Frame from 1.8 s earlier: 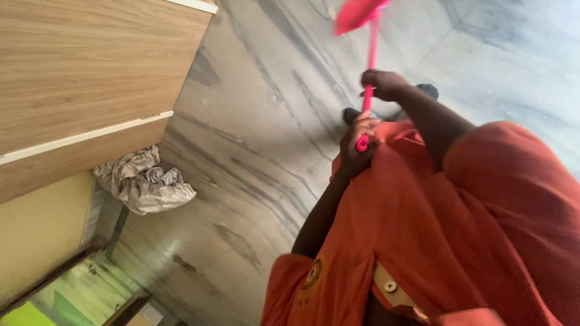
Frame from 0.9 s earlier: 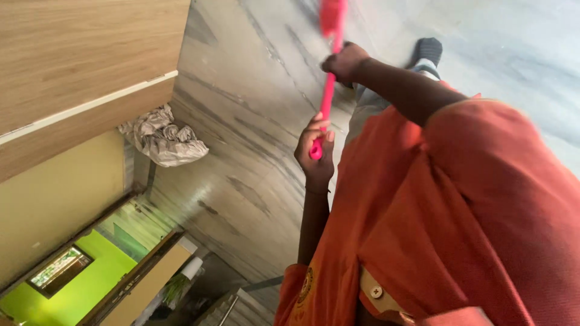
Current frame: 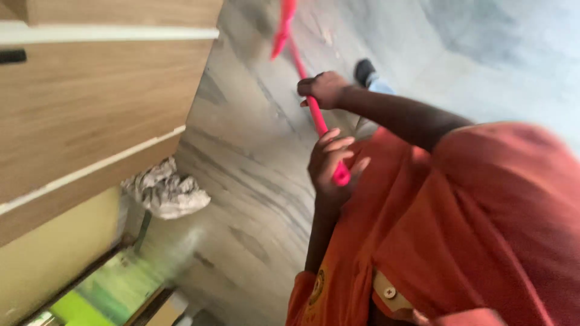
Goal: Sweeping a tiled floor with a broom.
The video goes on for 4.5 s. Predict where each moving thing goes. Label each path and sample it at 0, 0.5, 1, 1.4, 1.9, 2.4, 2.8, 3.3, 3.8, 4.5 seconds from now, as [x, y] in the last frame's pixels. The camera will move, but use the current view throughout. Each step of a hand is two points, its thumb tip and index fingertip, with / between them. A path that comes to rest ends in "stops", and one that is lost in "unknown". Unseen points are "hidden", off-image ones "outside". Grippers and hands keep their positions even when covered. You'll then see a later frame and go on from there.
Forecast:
pink long-handled broom: [303, 75] [421, 18] outside outside outside [490, 47] outside outside outside outside
left hand: [367, 156]/[347, 154] [407, 119]/[393, 104] [386, 76]/[356, 74] outside outside/[571, 28] outside outside outside outside outside
right hand: [303, 105]/[309, 92] [415, 58]/[421, 49] [340, 13]/outside [381, 1]/outside outside [423, 81]/[431, 71] outside outside outside outside

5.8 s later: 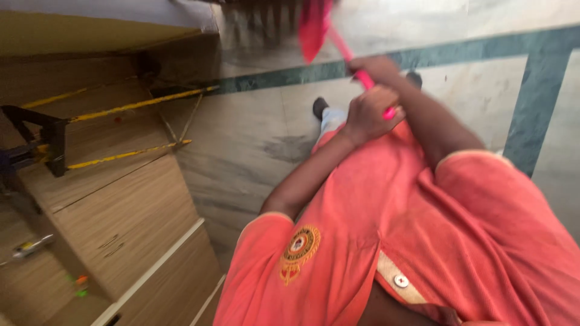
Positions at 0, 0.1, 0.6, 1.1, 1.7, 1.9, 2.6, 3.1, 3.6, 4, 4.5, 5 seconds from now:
pink long-handled broom: [347, 56] [375, 43] [471, 13] [457, 9] [454, 15] [468, 29] [468, 64] [527, 19] outside outside outside outside
left hand: [402, 108]/[392, 104] [436, 97]/[426, 94] [493, 82]/[488, 78] [507, 89]/[499, 82] [503, 126]/[499, 116] [522, 113]/[507, 102] [525, 192]/[536, 168] [555, 120]/[539, 96] outside outside/[579, 38] outside [485, 111]/[488, 78]
right hand: [351, 70]/[352, 72] [382, 62]/[377, 63] [447, 11]/[451, 9] [448, 40]/[444, 38] [443, 40]/[439, 39] [462, 53]/[454, 51] [441, 96]/[449, 91] [491, 43]/[498, 38] [534, 82]/[545, 83] [524, 105]/[532, 107] outside outside/[483, 5]

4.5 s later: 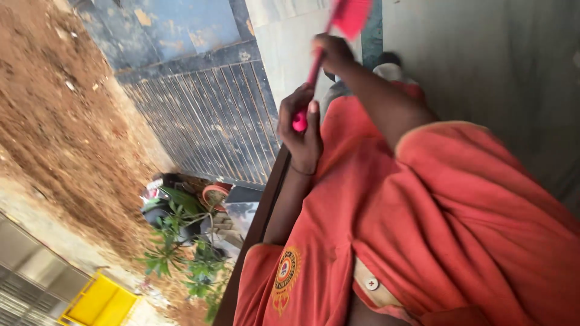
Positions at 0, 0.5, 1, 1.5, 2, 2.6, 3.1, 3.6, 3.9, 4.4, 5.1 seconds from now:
pink long-handled broom: [319, 54] [350, 83] [371, 54] [346, 61] outside outside outside outside outside outside outside
left hand: [312, 100]/[307, 91] [386, 193]/[367, 187] [364, 116]/[362, 108] [360, 194]/[358, 193] [530, 125]/[538, 113] outside/[572, 61] outside outside outside outside outside
right hand: [311, 53]/[317, 51] [335, 79]/[348, 67] [357, 48]/[366, 35] [316, 85]/[322, 77] [525, 89]/[524, 99] [437, 4]/outside outside outside outside outside outside

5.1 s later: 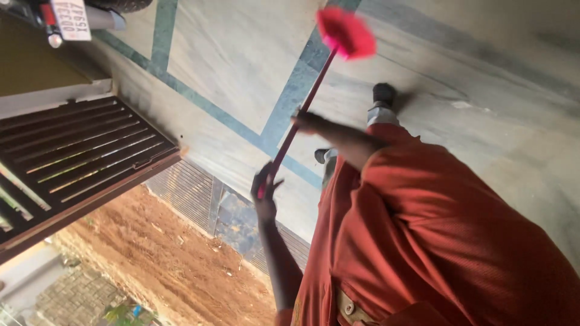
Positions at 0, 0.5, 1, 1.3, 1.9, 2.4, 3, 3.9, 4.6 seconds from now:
pink long-handled broom: [305, 107] [355, 90] [348, 120] [275, 189] [366, 132] [405, 5] [265, 63] [288, 45] outside
left hand: [269, 175]/[269, 163] [311, 202]/[310, 195] [301, 180]/[304, 173] [232, 263]/[238, 258] [301, 208]/[306, 199] [338, 40]/[344, 30] [211, 119]/[221, 112] [244, 139]/[244, 125] outside
right hand: [294, 132]/[296, 126] [347, 124]/[343, 116] [339, 127]/[340, 128] [269, 204]/[270, 198] [361, 129]/[360, 119] [371, 29]/[384, 21] [264, 96]/[265, 90] [293, 69]/[296, 51] outside

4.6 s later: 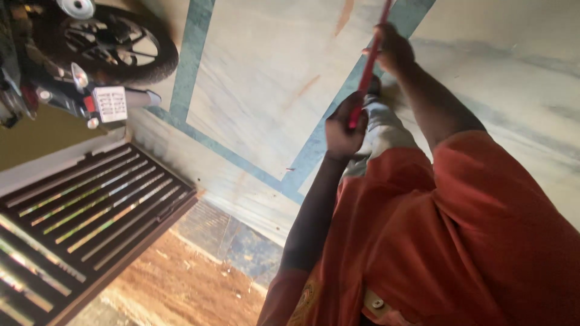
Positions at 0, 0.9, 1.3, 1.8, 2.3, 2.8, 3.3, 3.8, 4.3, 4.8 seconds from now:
pink long-handled broom: [373, 53] [340, 189] [454, 58] [315, 68] outside outside outside outside outside outside
left hand: [364, 115]/[360, 96] [343, 285]/[334, 264] [402, 173]/[407, 159] [320, 163]/[320, 148] [377, 71]/[384, 53] [296, 44]/[291, 14] [244, 54]/[240, 12] outside outside outside
right hand: [362, 54]/[375, 30] [345, 166]/[341, 164] [423, 72]/[434, 63] [312, 113]/[314, 103] [437, 5]/outside [310, 27]/[318, 7] outside outside outside outside

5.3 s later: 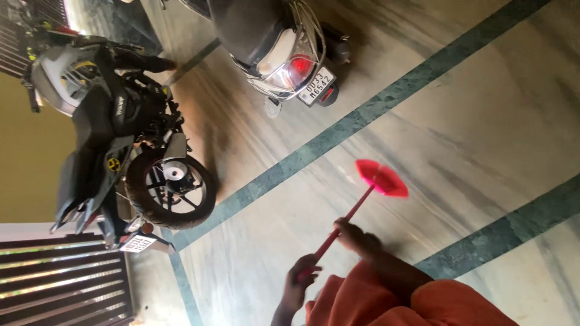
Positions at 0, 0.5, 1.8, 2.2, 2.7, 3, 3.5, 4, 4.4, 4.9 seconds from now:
pink long-handled broom: [347, 218] [398, 207] [371, 205] [299, 247] [291, 277] [349, 239] [290, 216] [290, 212] [322, 173] [262, 253]
left hand: [312, 273]/[313, 257] [342, 260]/[346, 239] [330, 270]/[333, 259] [274, 312]/[274, 301] outside [304, 292]/[303, 290] [259, 258]/[263, 256] [231, 274]/[235, 271] [287, 223]/[288, 216] [231, 305]/[236, 300]
right hand: [331, 234]/[335, 229] [372, 235]/[383, 210] [353, 224]/[362, 219] [288, 272]/[293, 261] [294, 292]/[296, 277] [338, 243]/[348, 233] [285, 235]/[289, 232] [281, 235]/[283, 225] [311, 191]/[318, 187] [261, 275]/[263, 266]

